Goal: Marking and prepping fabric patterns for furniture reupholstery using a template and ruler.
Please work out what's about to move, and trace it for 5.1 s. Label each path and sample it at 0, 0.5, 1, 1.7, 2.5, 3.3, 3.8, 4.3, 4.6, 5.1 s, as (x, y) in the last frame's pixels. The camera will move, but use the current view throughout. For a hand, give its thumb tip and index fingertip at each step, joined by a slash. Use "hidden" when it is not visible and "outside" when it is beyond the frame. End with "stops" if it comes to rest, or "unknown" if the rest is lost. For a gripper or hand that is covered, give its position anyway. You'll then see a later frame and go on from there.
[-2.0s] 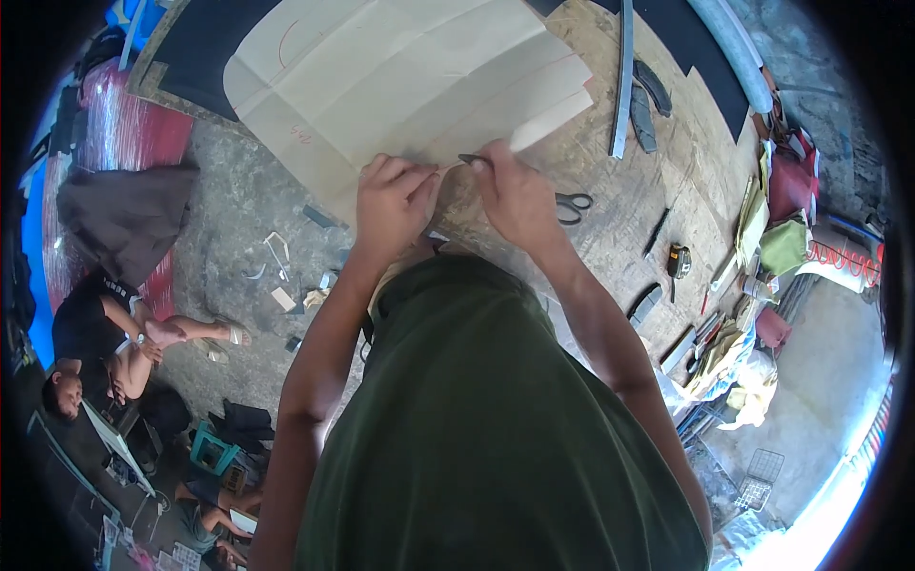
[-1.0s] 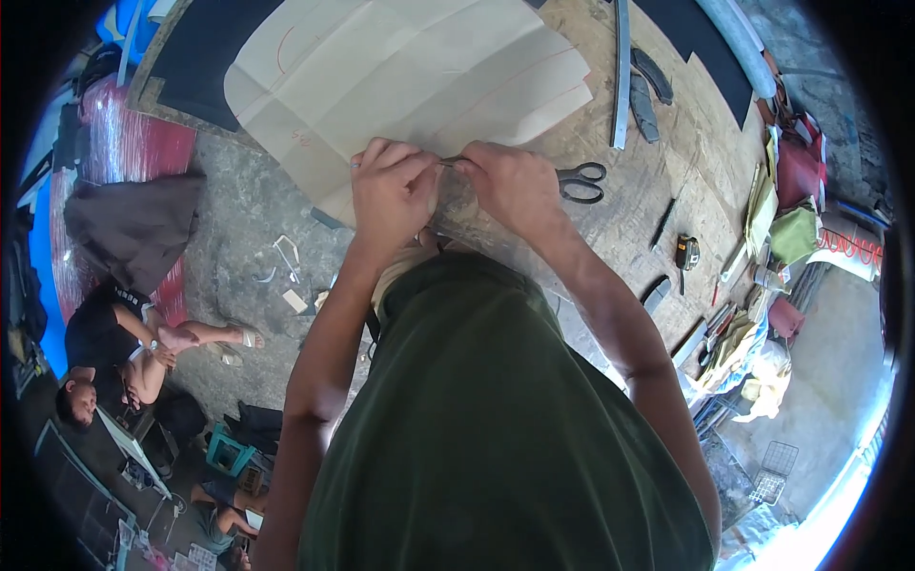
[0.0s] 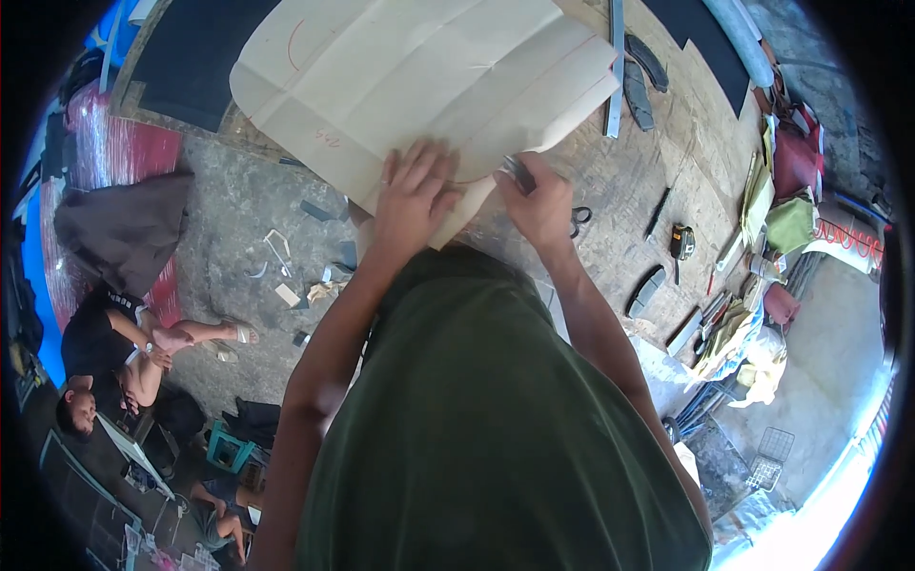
beige paper pattern template: (417, 89) (419, 89) (422, 82) (442, 61) (476, 55) (493, 50) (506, 54) (483, 71) (465, 78) (454, 76)
black-handled scissors: (546, 194) (529, 189) (530, 188) (540, 174) (585, 195) (583, 189) (583, 180) (590, 228) (568, 208) (554, 194)
left hand: (459, 192)/(457, 164) (459, 187)/(462, 162) (447, 180)/(451, 160) (468, 164)/(475, 154) (489, 143)/(512, 138) (506, 130)/(521, 126) (516, 132)/(525, 124) (486, 179)/(501, 158) (498, 183)/(507, 162) (496, 175)/(502, 160)
right hand: (504, 180)/(507, 165) (489, 187)/(484, 170) (489, 182)/(485, 168) (496, 172)/(493, 156) (538, 165)/(545, 159) (543, 156)/(543, 155) (543, 153)/(540, 168) (570, 190)/(568, 193) (536, 185)/(542, 173) (520, 184)/(520, 169)

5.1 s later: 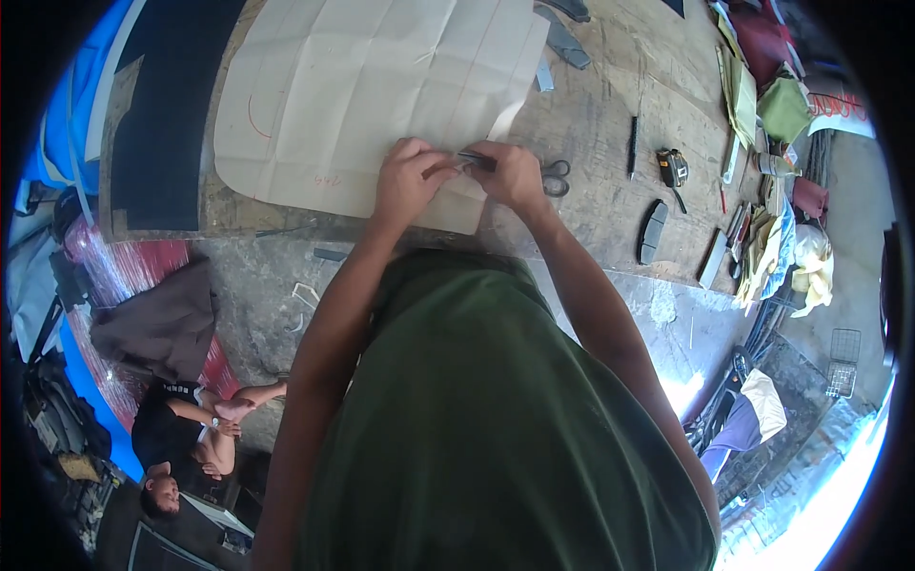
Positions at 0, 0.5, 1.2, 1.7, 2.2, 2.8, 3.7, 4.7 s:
beige paper pattern template: (372, 100) (371, 92) (379, 85) (381, 86) (384, 85) stops
black-handled scissors: (515, 168) (509, 162) (541, 172) (541, 164) (542, 159) (527, 168) (518, 177) (521, 166)
left hand: (449, 173)/(448, 156) (446, 170)/(449, 159) (446, 158)/(451, 150) (450, 155)/(457, 148) (448, 152)/(455, 146) (449, 156)/(455, 146) (453, 176)/(460, 154) (456, 167)/(457, 157)
right hand: (477, 171)/(472, 157) (474, 169)/(468, 154) (487, 159)/(499, 155) (486, 156)/(499, 157) (487, 154)/(502, 155) (476, 158)/(486, 162) (476, 177)/(471, 160) (478, 167)/(482, 157)

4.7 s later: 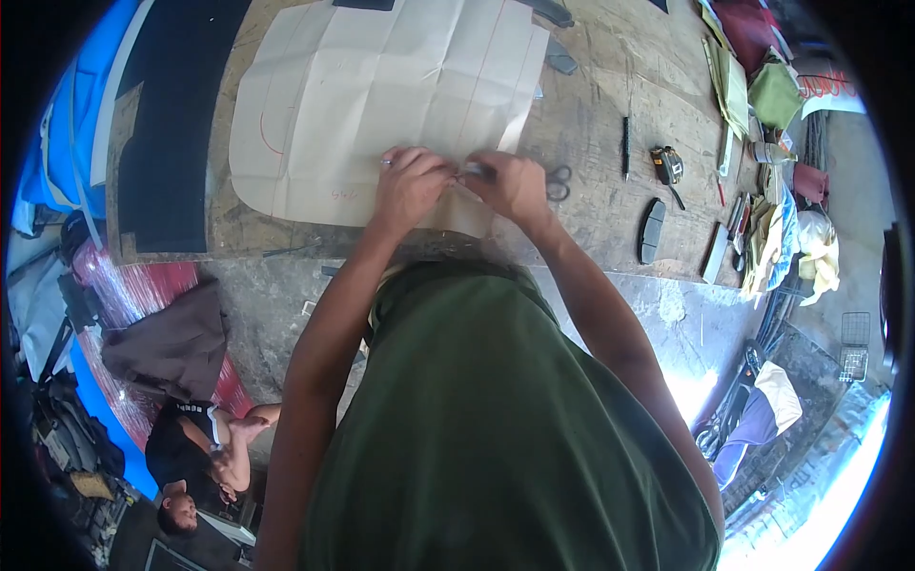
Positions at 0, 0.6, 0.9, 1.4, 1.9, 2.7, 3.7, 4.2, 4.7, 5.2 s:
beige paper pattern template: (383, 108) (389, 106) (389, 106) (400, 98) (409, 97) (418, 98) (433, 103) (434, 88) (417, 108) (421, 116)
black-handled scissors: (516, 176) (539, 186) (541, 182) (541, 151) (574, 170) (586, 171) (581, 177) (570, 187) (564, 256) (552, 247)
left hand: (452, 181)/(453, 170) (457, 163)/(462, 158) (456, 163)/(463, 155) (463, 144)/(468, 139) (471, 137)/(478, 132) (487, 138)/(498, 136) (497, 148)/(501, 145) (501, 154)/(502, 148) (477, 199)/(486, 153) (379, 165)/(385, 132)
right hand: (474, 180)/(478, 169) (490, 172)/(501, 171) (491, 170)/(497, 162) (490, 149)/(493, 146) (518, 144)/(531, 140) (525, 148)/(540, 154) (531, 153)/(539, 164) (532, 160)/(535, 171) (535, 218)/(543, 185) (503, 218)/(511, 183)

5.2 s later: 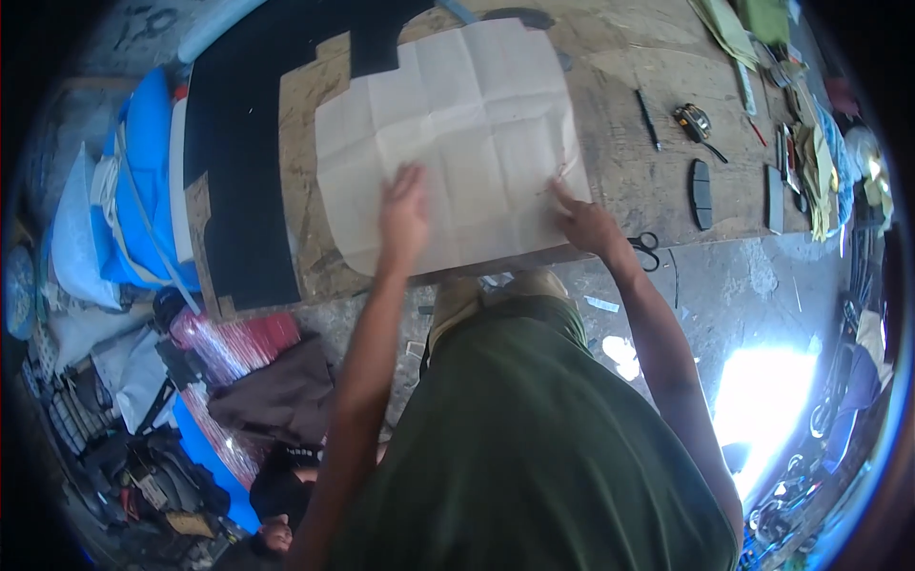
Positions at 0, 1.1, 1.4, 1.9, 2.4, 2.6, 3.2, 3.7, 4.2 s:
beige paper pattern template: (452, 150) (435, 157) (425, 159) (414, 181) (410, 179) (406, 183) (399, 183) stops
black-handled scissors: (608, 234) (496, 259) (482, 232) (460, 256) (456, 256) (454, 257) (444, 263) (452, 278) (457, 276)
left hand: (431, 202)/(426, 173) (418, 238)/(414, 222) (408, 249)/(397, 220) (410, 273)/(403, 246) (402, 264)/(399, 255) (398, 261)/(397, 257) (387, 263)/(388, 261) stops
right hand: (555, 219)/(552, 185) (451, 245)/(452, 216) (442, 239)/(432, 212) (425, 269)/(416, 253) (419, 261)/(419, 252) (415, 258)/(419, 253) (404, 256)/(413, 251) (409, 267)/(421, 266) (409, 264)/(427, 269)

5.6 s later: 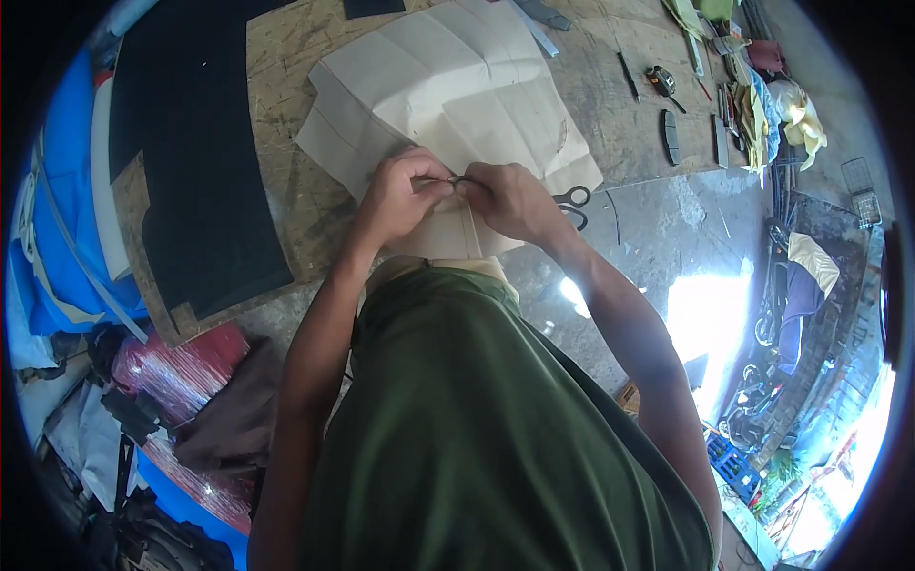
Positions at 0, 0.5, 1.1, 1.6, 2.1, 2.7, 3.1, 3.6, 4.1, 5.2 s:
beige paper pattern template: (446, 121) (453, 118) (445, 122) (437, 131) (444, 119) (452, 116) (453, 113) (458, 116) (468, 120) (546, 75)
black-handled scissors: (522, 196) (521, 207) (508, 218) (500, 221) (509, 206) (532, 215) (538, 209) (536, 201) (537, 199) (713, 189)
left hand: (444, 191)/(445, 184) (427, 206)/(426, 190) (440, 221)/(441, 196) (438, 233)/(443, 212) (436, 209)/(442, 197) (437, 203)/(449, 190) (437, 205)/(451, 192) (439, 201)/(449, 190) (446, 195)/(452, 187) (518, 70)/(490, 63)
right hand: (464, 192)/(475, 194) (479, 187)/(486, 187) (469, 215)/(467, 201) (463, 228)/(455, 220) (467, 209)/(461, 197) (477, 203)/(487, 200) (477, 202)/(486, 197) (475, 195)/(487, 195) (478, 194)/(485, 192) (717, 157)/(707, 161)

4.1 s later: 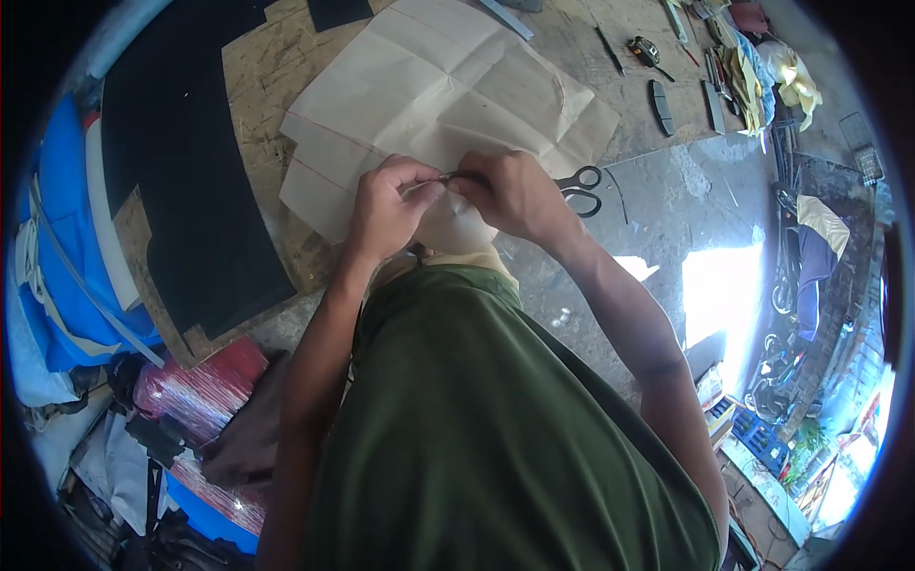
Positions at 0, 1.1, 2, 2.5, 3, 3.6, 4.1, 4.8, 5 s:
beige paper pattern template: (443, 114) (520, 58) (501, 41) (489, 33) (460, 76) (458, 76) (462, 71) (474, 65) (476, 57)
black-handled scissors: (523, 184) (711, 156) (691, 152) (667, 153) (540, 158) (526, 158) (525, 154) (567, 158) (574, 153)
left hand: (431, 191)/(436, 183) (483, 56)/(455, 54) unknown
right hand: (463, 187)/(470, 184) (711, 122)/(702, 128) (682, 122)/(677, 131) (668, 113)/(659, 125) (500, 165)/(504, 149) (488, 164)/(481, 151) (487, 154)/(489, 152) (520, 149)/(526, 142) (523, 143)/(528, 134)

